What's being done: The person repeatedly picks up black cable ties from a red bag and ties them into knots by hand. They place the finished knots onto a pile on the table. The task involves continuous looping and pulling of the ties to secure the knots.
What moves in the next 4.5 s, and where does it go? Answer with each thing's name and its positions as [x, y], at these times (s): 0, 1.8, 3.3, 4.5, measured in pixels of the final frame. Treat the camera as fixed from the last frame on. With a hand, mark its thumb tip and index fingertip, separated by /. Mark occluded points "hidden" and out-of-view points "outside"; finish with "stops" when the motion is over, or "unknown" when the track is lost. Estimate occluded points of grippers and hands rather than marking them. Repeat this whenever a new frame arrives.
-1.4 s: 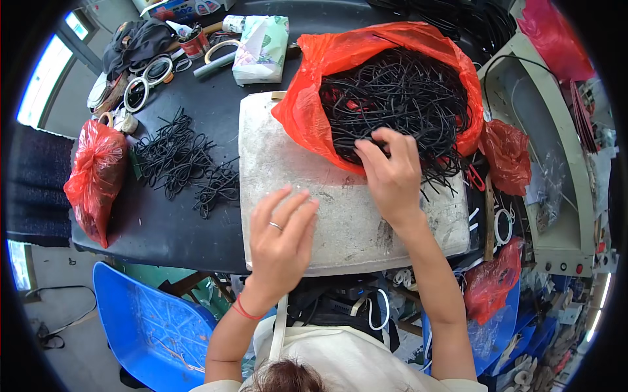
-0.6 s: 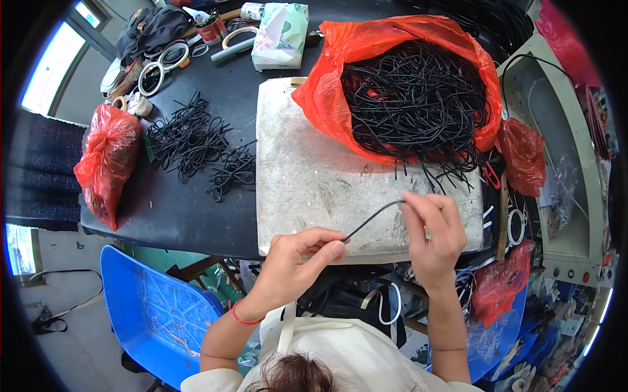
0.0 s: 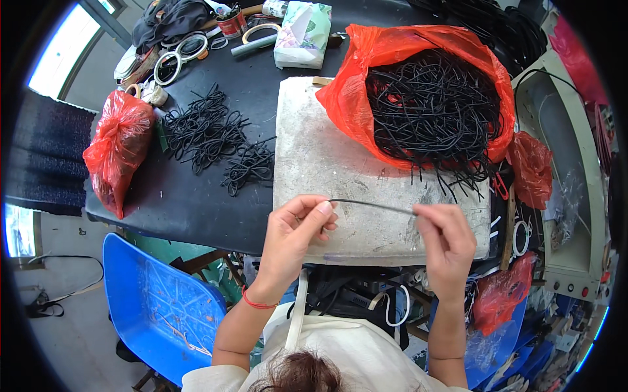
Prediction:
black cord tie: [368, 204] [356, 212] [372, 223] [378, 246]
left hand: [326, 206]/[331, 202] [353, 224]/[356, 228] [360, 237]/[346, 207] [370, 250]/[365, 248]
right hand: [420, 217]/[419, 204] [382, 229]/[380, 216] [371, 226]/[377, 212] [379, 230]/[387, 244]

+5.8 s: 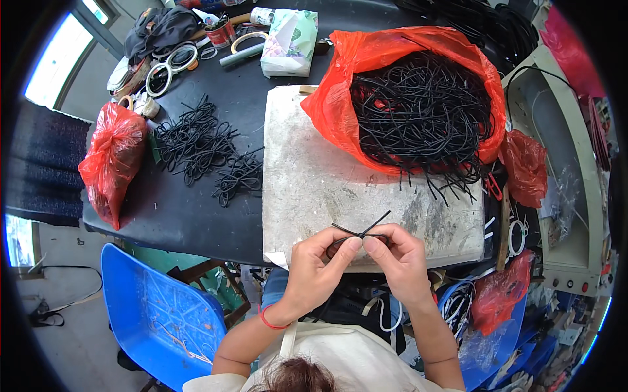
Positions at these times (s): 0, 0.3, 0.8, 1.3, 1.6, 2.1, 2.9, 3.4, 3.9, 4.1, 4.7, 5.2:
black cord tie: [361, 235] [359, 234] [352, 223] [366, 253] [363, 244] [361, 240] [359, 240] [365, 251] [355, 228] [358, 228] stops
left hand: [356, 243]/[355, 243] [356, 239]/[356, 241] [345, 224]/[355, 219] [365, 249]/[372, 255] [356, 241]/[362, 242] [350, 243]/[353, 238] [354, 248]/[352, 243] [355, 260]/[358, 257] [312, 231]/[312, 220] [342, 238]/[348, 227] [355, 234]/[359, 223] [348, 239]/[354, 224]
right hand: [368, 243]/[365, 239] [368, 248]/[360, 239] [380, 243]/[380, 236] [376, 224]/[366, 238] [380, 213]/[363, 225] [376, 227]/[373, 234] [367, 233]/[360, 239] [373, 222]/[379, 246] [391, 228]/[396, 218] [376, 239]/[380, 230] [368, 240]/[372, 235] [382, 236]/[385, 231]

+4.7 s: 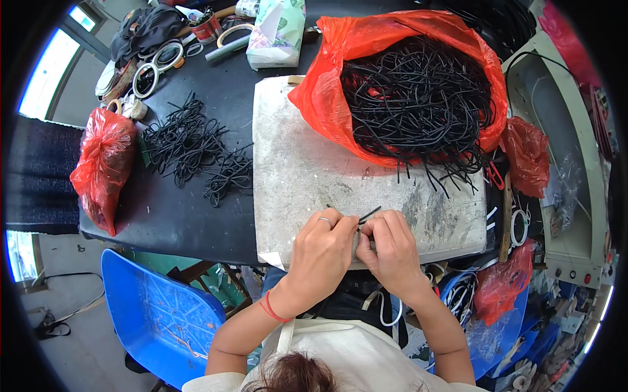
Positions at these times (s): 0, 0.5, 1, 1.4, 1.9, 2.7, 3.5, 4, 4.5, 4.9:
black cord tie: [360, 221] [358, 222] [350, 221] [342, 223] hidden hidden hidden hidden hidden hidden
black cord tie: hidden hidden hidden hidden hidden [359, 235] [335, 207] [340, 216] [336, 215] [347, 224]
left hand: [352, 229]/[355, 219] [344, 235]/[350, 220] [315, 228]/[314, 213] [330, 227]/[334, 214] [273, 192]/[274, 183] [324, 256]/[330, 248] [336, 220]/[342, 209] [330, 216]/[336, 215] [329, 222]/[336, 225] [333, 230]/[335, 232]
right hand: [366, 236]/[370, 231] [380, 231]/[383, 225] [381, 230]/[383, 221] [352, 229]/[351, 217] [386, 156]/[391, 145] [399, 221]/[398, 209] [356, 226]/[351, 213] [361, 232]/[356, 219] [366, 243]/[364, 229] [371, 242]/[369, 218]

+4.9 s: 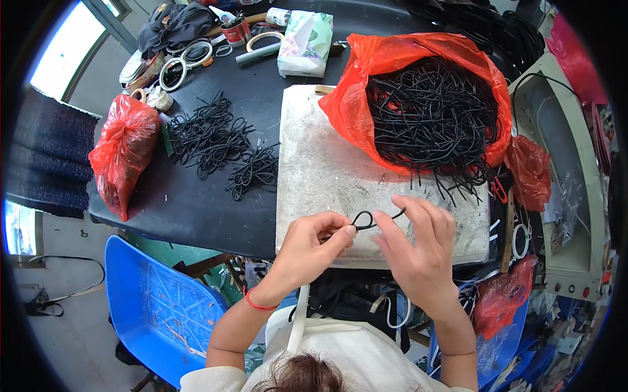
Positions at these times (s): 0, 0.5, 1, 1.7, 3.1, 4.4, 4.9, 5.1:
black cord tie: [363, 223] [369, 229] [367, 222] [376, 236] [378, 243] [370, 237] [374, 243] [358, 216]
left hand: [350, 228]/[351, 231] [356, 238]/[364, 229] [354, 224]/[355, 212] [369, 245]/[360, 216] [377, 251]/[380, 249] [369, 231]/[378, 233] [372, 239]/[380, 239] [356, 220]/[364, 213]
right hand: [385, 240]/[386, 216] [385, 225]/[382, 215] [368, 242]/[366, 236] [379, 216]/[376, 211] [381, 220]/[382, 237] [384, 219]/[378, 214] [385, 211]/[372, 226] [403, 212]/[390, 218]

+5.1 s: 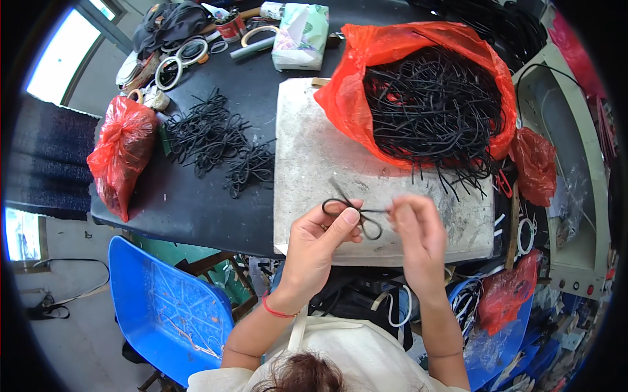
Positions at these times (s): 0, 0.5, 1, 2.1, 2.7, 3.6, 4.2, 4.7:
black cord tie: [357, 213] [382, 237] [374, 224] hidden hidden hidden hidden hidden
black cord tie: hidden hidden hidden hidden [385, 227] [335, 214] [363, 222] [367, 224]
left hand: [355, 217]/[363, 210] [378, 247]/[381, 240] [369, 235]/[372, 234] [250, 169]/[231, 159] [366, 241]/[368, 233] [336, 207]/[342, 207] [354, 231]/[358, 230] [353, 232]/[361, 218]
right hand: [403, 209]/[391, 215] [386, 222]/[390, 236] [390, 218]/[391, 227] [411, 148]/[412, 137] [405, 224]/[409, 213] [383, 232]/[382, 221] [380, 234]/[381, 221] [376, 237]/[374, 227]

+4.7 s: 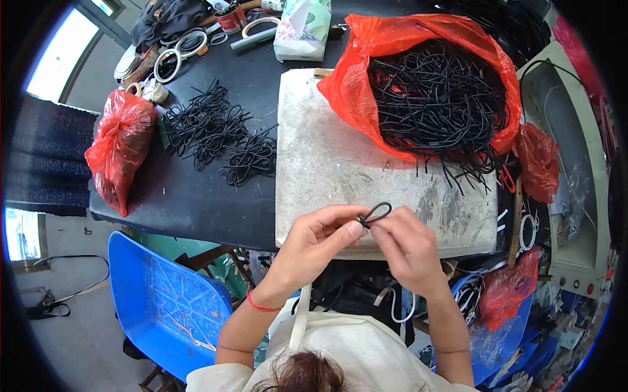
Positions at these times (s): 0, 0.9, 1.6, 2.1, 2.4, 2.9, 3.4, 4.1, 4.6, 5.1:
black cord tie: [369, 218] [366, 224] [379, 236] [384, 231] [372, 219] [371, 219] [366, 210] [369, 239] [359, 214] [376, 231]
left hand: [355, 225]/[363, 212] [358, 232]/[345, 210] [378, 247]/[378, 246] [375, 250]/[378, 238] [364, 233]/[371, 223] [366, 224]/[368, 225] [356, 215]/[363, 213] [372, 237]/[376, 241] [355, 215]/[363, 209] [374, 241]/[377, 230]
right hand: [379, 230]/[376, 220] [368, 224]/[373, 220] [384, 208]/[383, 221] [390, 199]/[390, 213] [384, 211]/[384, 215] [380, 228]/[375, 222] [382, 226]/[372, 213] [381, 222]/[376, 217] [394, 218]/[391, 221] [383, 215]/[388, 222]

